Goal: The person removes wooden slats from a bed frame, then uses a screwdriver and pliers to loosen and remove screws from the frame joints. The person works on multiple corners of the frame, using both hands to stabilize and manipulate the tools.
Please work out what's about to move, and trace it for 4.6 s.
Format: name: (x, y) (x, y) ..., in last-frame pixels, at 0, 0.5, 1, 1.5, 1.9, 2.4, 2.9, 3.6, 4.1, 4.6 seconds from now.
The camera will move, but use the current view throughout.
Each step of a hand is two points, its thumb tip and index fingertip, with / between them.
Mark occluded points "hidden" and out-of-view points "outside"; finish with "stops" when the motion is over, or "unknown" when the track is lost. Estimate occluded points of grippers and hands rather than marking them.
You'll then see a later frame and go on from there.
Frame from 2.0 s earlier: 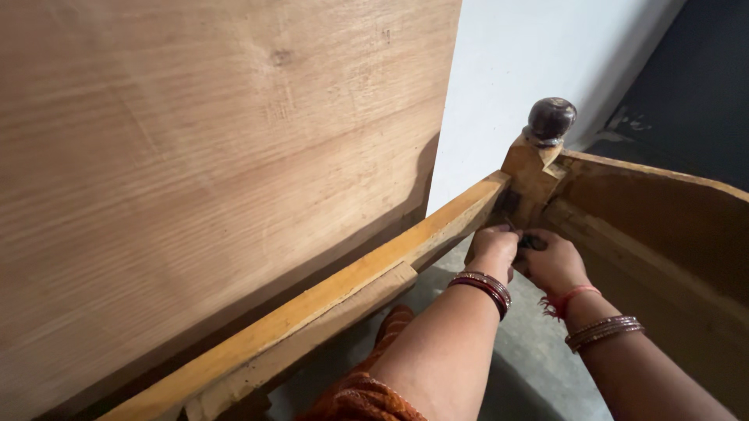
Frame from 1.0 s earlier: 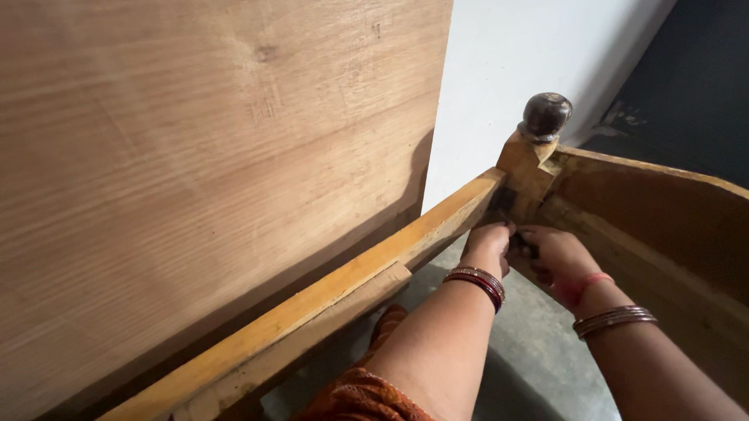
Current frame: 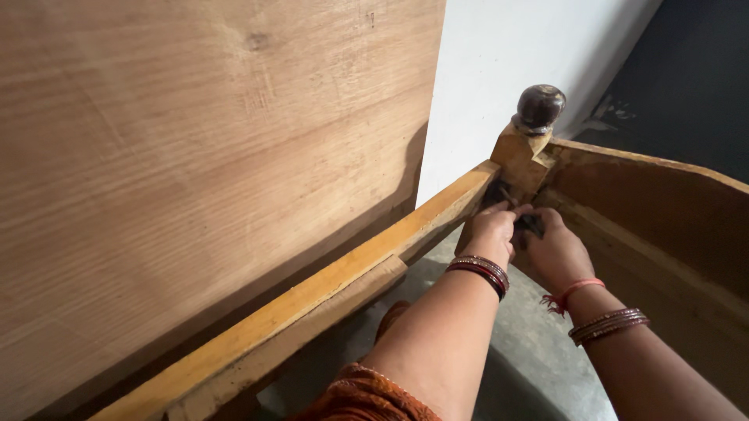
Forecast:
left hand: (515, 213)/(518, 200) (507, 220)/(511, 206) (515, 218)/(512, 206) (523, 207)/(518, 202) (519, 210)/(518, 206) (519, 211)/(520, 211) (525, 212)/(523, 227) (530, 214)/(528, 230) (530, 212)/(524, 229) (517, 210)/(522, 218)
right hand: (530, 235)/(535, 215) (531, 235)/(533, 217) (532, 233)/(534, 214) (531, 227)/(527, 214) (531, 229)/(534, 219) (523, 237)/(540, 215) (525, 232)/(532, 222) (522, 242)/(534, 233) (521, 233)/(543, 224) (518, 226)/(530, 233)

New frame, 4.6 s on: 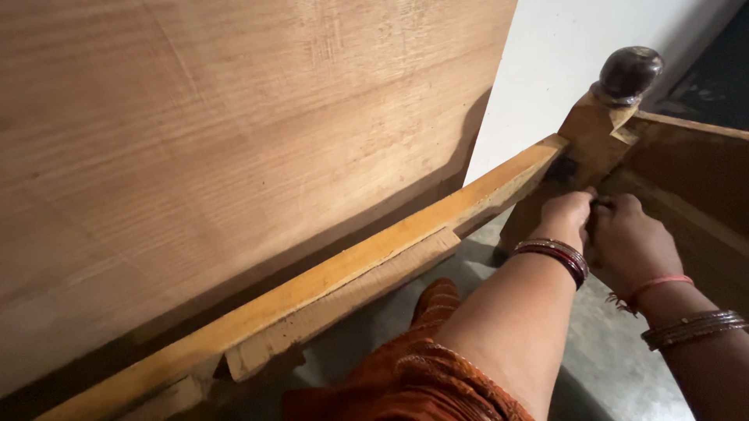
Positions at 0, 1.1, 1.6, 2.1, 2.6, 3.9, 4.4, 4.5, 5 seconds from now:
dark-handled screwdriver: (596, 205) (590, 205) (594, 196) (596, 193) (592, 191) (579, 196) (581, 203) (584, 204) (593, 202)
left hand: (594, 189)/(599, 199) (592, 188)/(594, 195) (593, 182)/(597, 183) (594, 178)/(600, 177) (592, 178)/(599, 176) (576, 173)/(582, 179) (580, 182)/(586, 183) (585, 184)/(589, 188) (592, 188)/(587, 201)
right hand: (600, 208)/(610, 216) (596, 211)/(598, 202) (602, 204)/(604, 189) (603, 201)/(604, 184) (603, 209)/(602, 180) (592, 219)/(591, 191) (599, 204)/(576, 203) (596, 202)/(573, 201) (597, 219)/(620, 199)

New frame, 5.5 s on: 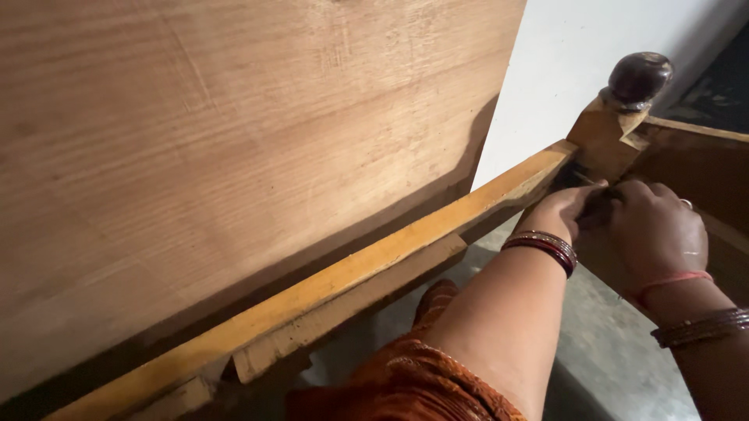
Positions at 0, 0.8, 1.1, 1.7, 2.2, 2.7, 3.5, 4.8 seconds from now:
left hand: (606, 180)/(608, 192) (609, 181)/(609, 199) (611, 189)/(603, 207) (593, 194)/(596, 201) (591, 195)/(593, 198) (592, 196)/(594, 200) (596, 194)/(601, 193) (595, 188)/(599, 176)
right hand: (619, 200)/(624, 199) (593, 224)/(616, 205) (589, 227)/(611, 202) (594, 221)/(609, 186) (585, 222)/(602, 181) (588, 224)/(604, 180) (600, 213)/(604, 186) (603, 207)/(598, 176)

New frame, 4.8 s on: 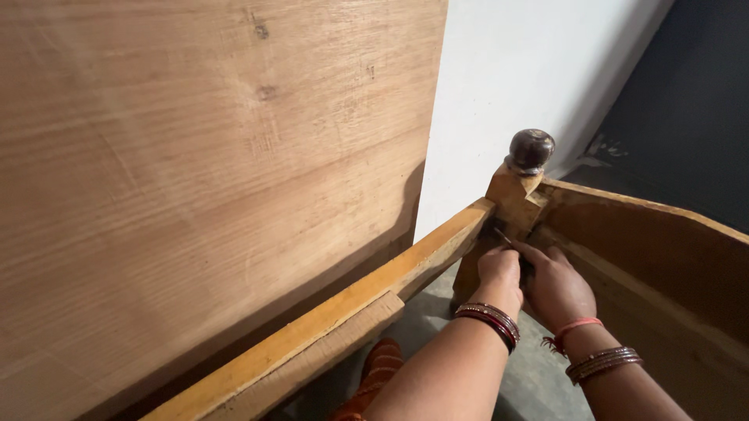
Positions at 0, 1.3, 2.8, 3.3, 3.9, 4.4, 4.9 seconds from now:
left hand: (517, 253)/(520, 241) (507, 235)/(510, 239) stops
right hand: (521, 271)/(515, 243) (524, 260)/(517, 240) (520, 263)/(526, 248) (521, 259)/(529, 256) (521, 260)/(531, 255) (525, 263)/(532, 249) (524, 261)/(532, 248)

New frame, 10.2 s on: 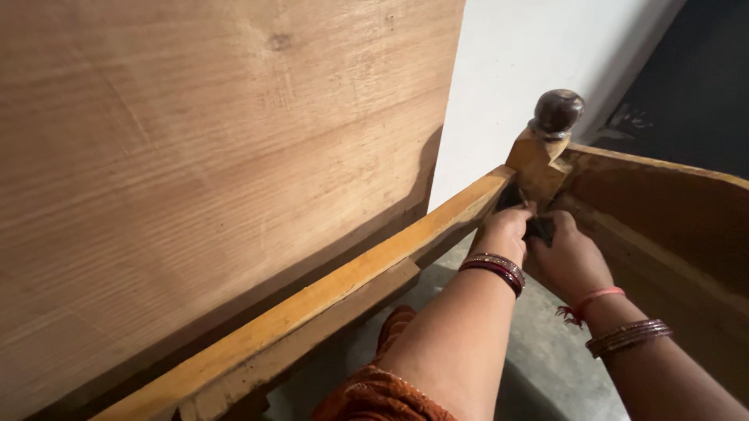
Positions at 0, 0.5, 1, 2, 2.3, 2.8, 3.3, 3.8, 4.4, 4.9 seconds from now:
dark-handled screwdriver: (535, 222) (536, 222) (536, 227) (536, 225) (535, 224) (534, 225) (528, 244) (528, 236) (551, 243) (530, 234)
left hand: (533, 202)/(533, 206) (530, 208)/(533, 212) (524, 212)/(528, 219) (528, 214)/(530, 214) (526, 215)/(529, 210) (526, 214)/(527, 213) (525, 221)/(520, 222) (528, 226)/(527, 221) (534, 212)/(538, 212) (516, 193)/(511, 179)
right hand: (533, 238)/(549, 220) (544, 237)/(544, 217) (546, 240)/(541, 220) (544, 239)/(542, 220) (544, 238)/(541, 218) (541, 241)/(543, 220) (528, 253)/(539, 250) (531, 243)/(530, 240) (532, 241)/(534, 248) (499, 233)/(495, 232)

